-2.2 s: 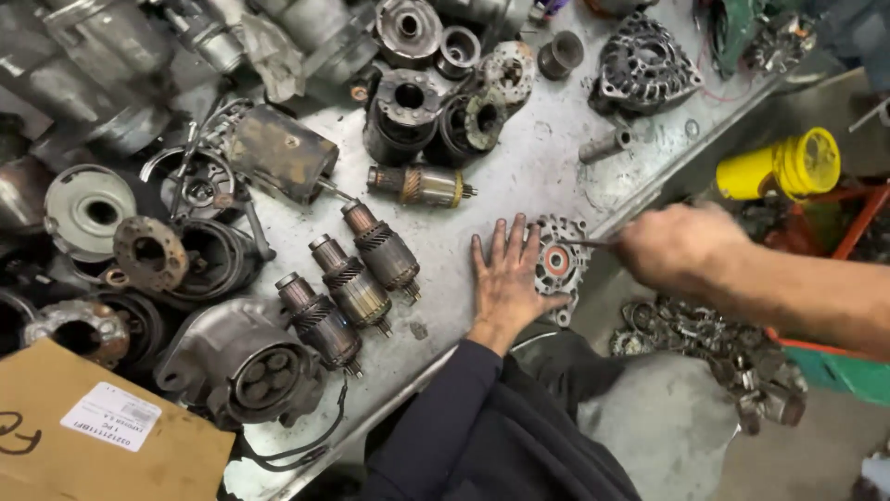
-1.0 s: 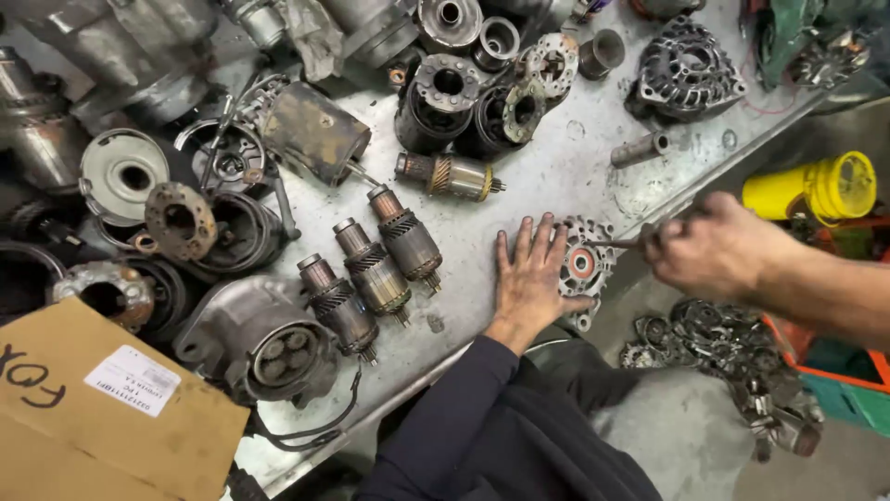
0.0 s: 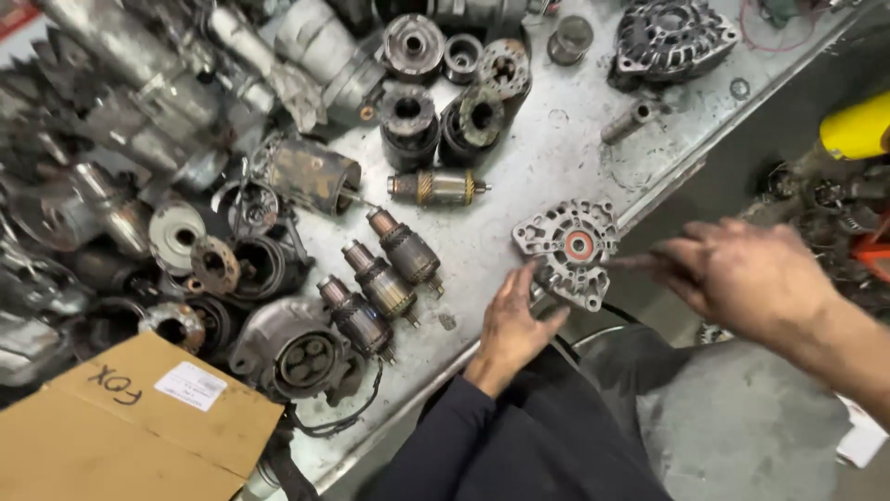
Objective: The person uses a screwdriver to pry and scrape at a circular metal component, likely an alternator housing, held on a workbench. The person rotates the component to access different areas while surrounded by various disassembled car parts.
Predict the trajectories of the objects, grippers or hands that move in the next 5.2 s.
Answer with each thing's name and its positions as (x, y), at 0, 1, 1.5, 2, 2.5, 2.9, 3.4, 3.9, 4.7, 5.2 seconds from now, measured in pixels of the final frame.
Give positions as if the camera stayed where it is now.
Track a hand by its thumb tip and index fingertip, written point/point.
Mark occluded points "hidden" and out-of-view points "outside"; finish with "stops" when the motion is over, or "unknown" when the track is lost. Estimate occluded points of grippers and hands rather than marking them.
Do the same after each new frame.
silver alternator housing with orange bearing: (573, 250) (568, 261) (574, 261) (575, 259) (577, 257) (575, 260) (576, 257) (579, 255) (576, 269) (637, 291)
screwdriver with reddish-brown handle: (640, 262) (643, 269) (650, 268) (640, 262) (640, 261) (670, 251) (645, 265) (642, 268) (672, 293) (705, 353)
left hand: (568, 313)/(536, 257) (566, 317)/(538, 250) (571, 315)/(543, 235) (572, 313)/(545, 231) (574, 311)/(548, 229) (570, 312)/(545, 234) (573, 309)/(545, 230) (577, 310)/(551, 228) (544, 244)/(518, 241) (629, 267)/(603, 254)
right hand: (655, 279)/(659, 249) (622, 288)/(609, 272) (711, 261)/(667, 280) (728, 243)/(672, 260) (736, 241)/(688, 284) (688, 269)/(661, 280) (690, 269)/(656, 292) (666, 255)/(634, 288) (701, 277)/(690, 278) (783, 353)/(743, 346)

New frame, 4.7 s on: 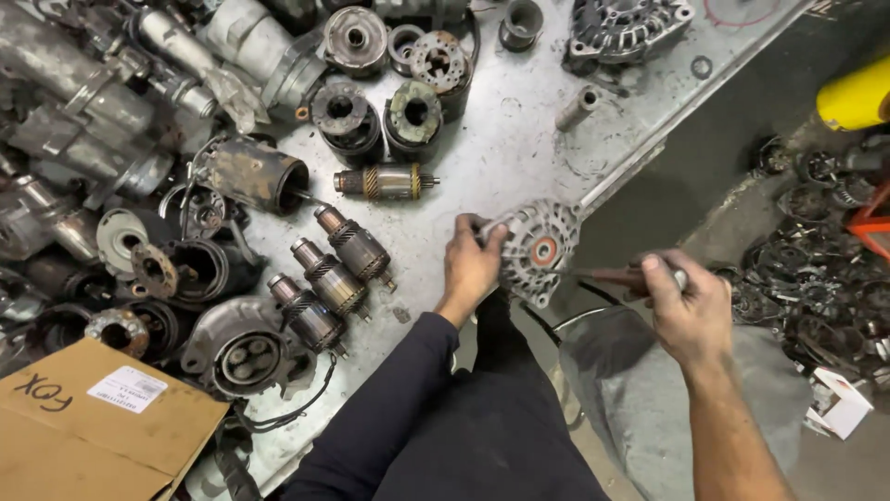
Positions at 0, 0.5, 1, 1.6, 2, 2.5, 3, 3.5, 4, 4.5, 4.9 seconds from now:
silver alternator housing with orange bearing: (537, 250) (576, 277) (531, 209) (511, 215) (511, 213) (512, 212) (513, 225) (513, 231) (508, 224) (502, 219) (507, 224)
screwdriver with reddish-brown handle: (623, 277) (653, 339) (587, 281) (574, 303) (564, 298) (566, 298) (575, 296) (589, 293) (594, 285) (576, 288) (590, 279)
left hand: (502, 227)/(479, 223) (565, 253)/(543, 239) (529, 202)/(503, 189) (519, 212)/(503, 208) (514, 233)/(504, 233) (508, 235)/(505, 236) (517, 220)/(504, 232) (513, 227)/(510, 234) (505, 246)/(505, 241) (501, 236)/(500, 231) (505, 252)/(502, 246)
right hand: (649, 260)/(645, 260) (731, 341)/(696, 331) (652, 288)/(624, 282) (588, 342)/(598, 312) (598, 343)/(572, 294) (580, 307)/(567, 314) (591, 309)/(576, 307) (599, 311)/(600, 287) (606, 305)/(601, 283) (592, 286)/(592, 317) (587, 286)/(592, 289)

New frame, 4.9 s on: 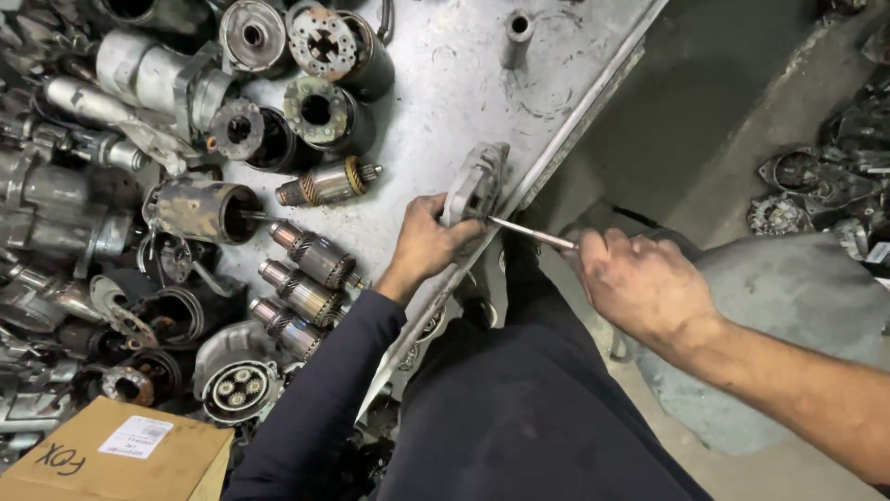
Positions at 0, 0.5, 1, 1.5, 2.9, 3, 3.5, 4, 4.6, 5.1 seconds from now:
silver alternator housing with orange bearing: (476, 193) (487, 204) (486, 202) (485, 204) (476, 208) (478, 206) (480, 209) (477, 206) (460, 210) (458, 215)
screwdriver with reddish-brown handle: (567, 245) (567, 257) (575, 273) (575, 270) (581, 249) (584, 252) (580, 243) (576, 245) (570, 220) (574, 243)
left hand: (478, 227)/(478, 217) (489, 244)/(487, 225) (488, 238)/(482, 222) (484, 239)/(483, 228) (472, 243)/(474, 225) (472, 243)/(474, 225) (472, 249)/(466, 243) (473, 246)/(471, 237) (454, 233)/(461, 211) (448, 231)/(456, 198)
right hand: (560, 257)/(577, 253) (573, 260)/(606, 275) (591, 298)/(584, 252) (577, 293)/(573, 256) (590, 268)/(592, 240) (591, 271)/(593, 243) (595, 273)/(589, 234) (584, 255)/(581, 258) (601, 254)/(581, 213) (597, 268)/(588, 239)

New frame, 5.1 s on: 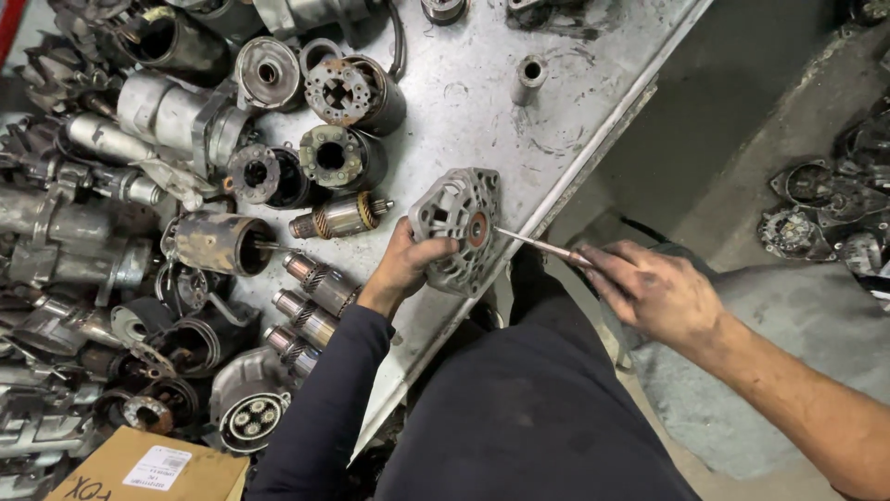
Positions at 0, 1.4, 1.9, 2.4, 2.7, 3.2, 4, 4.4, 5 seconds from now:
silver alternator housing with orange bearing: (460, 230) (473, 218) (477, 228) (470, 227) (470, 236) (474, 220) (485, 203) (484, 209) (489, 199)
screwdriver with reddish-brown handle: (573, 257) (573, 267) (578, 268) (575, 280) (572, 264) (540, 210) (505, 181) (493, 182) (544, 155)
left hand: (451, 246)/(458, 212) (474, 269)/(479, 233) (476, 276)/(481, 244) (475, 266)/(473, 237) (463, 256)/(471, 213) (456, 201)/(453, 208) (520, 262)/(455, 174) (522, 269)/(459, 177) (525, 261)/(463, 171)
right hand: (594, 282)/(586, 254) (577, 254)/(596, 294) (590, 285)/(610, 280) (589, 267)/(586, 289) (605, 271)/(592, 247) (572, 151)/(560, 175) (526, 109)/(540, 160) (497, 157)/(516, 185) (625, 65)/(586, 93)

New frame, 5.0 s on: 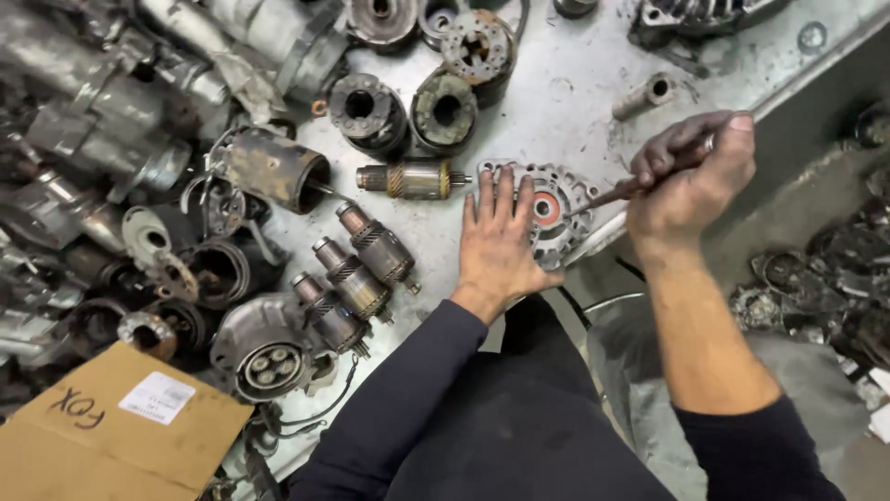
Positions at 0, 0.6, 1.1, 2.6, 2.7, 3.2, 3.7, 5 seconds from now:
silver alternator housing with orange bearing: (542, 212) (541, 208) (544, 213) (544, 268) (549, 267) (546, 268) (548, 266) (519, 264)
screwdriver with reddish-brown handle: (634, 185) (616, 177) (628, 186) (624, 295) (607, 293) (601, 296) (627, 260) (585, 275)
left hand: (559, 280)/(524, 176) (558, 279)/(521, 174) (561, 277)/(512, 173) (579, 296)/(533, 212) (582, 295)/(538, 211) (584, 295)/(536, 212) (583, 297)/(538, 212) (646, 338)/(658, 276)
right hand: (754, 125)/(699, 138) (704, 103)/(662, 167) (729, 103)/(679, 136) (635, 317)/(614, 323) (632, 305)/(632, 312) (597, 315)/(594, 317) (745, 252)/(671, 278) (605, 266)/(599, 238)

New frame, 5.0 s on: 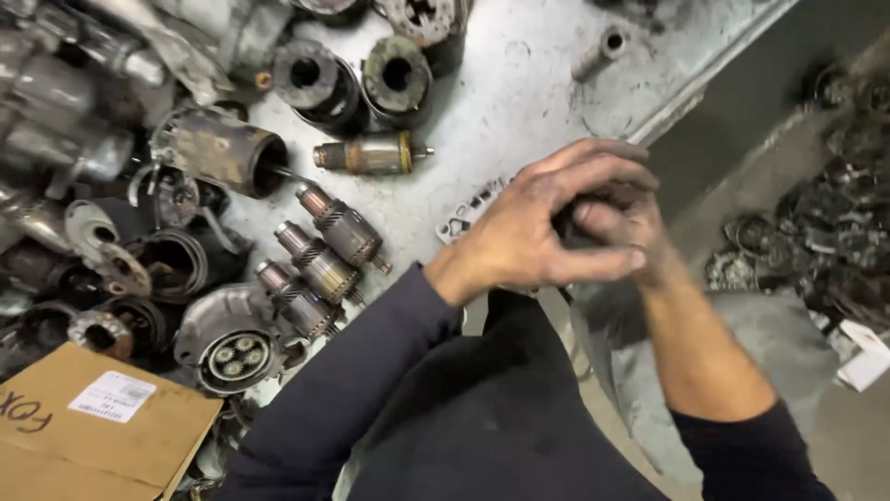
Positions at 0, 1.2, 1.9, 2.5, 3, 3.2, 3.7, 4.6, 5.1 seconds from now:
screwdriver with reddish-brown handle: (570, 223) hidden (617, 215) (599, 236) (580, 265) (599, 225) (603, 232) (608, 243) (622, 240)
left hand: (636, 271)/(644, 207) (684, 271)/(668, 211) (694, 283)/(671, 177) (682, 275)/(648, 172) (618, 315)/(628, 279) (634, 297)/(668, 245) (665, 268)/(646, 217) (665, 293)/(669, 241) (650, 300)/(678, 209)
right hand: (590, 216)/(583, 190) (584, 230)/(569, 215) (607, 241)/(596, 217) (621, 203)/(601, 197) (662, 201)/(644, 189) (665, 202)/(646, 192) (572, 265)/(567, 261) (590, 246)/(572, 254) (680, 223)/(633, 237)

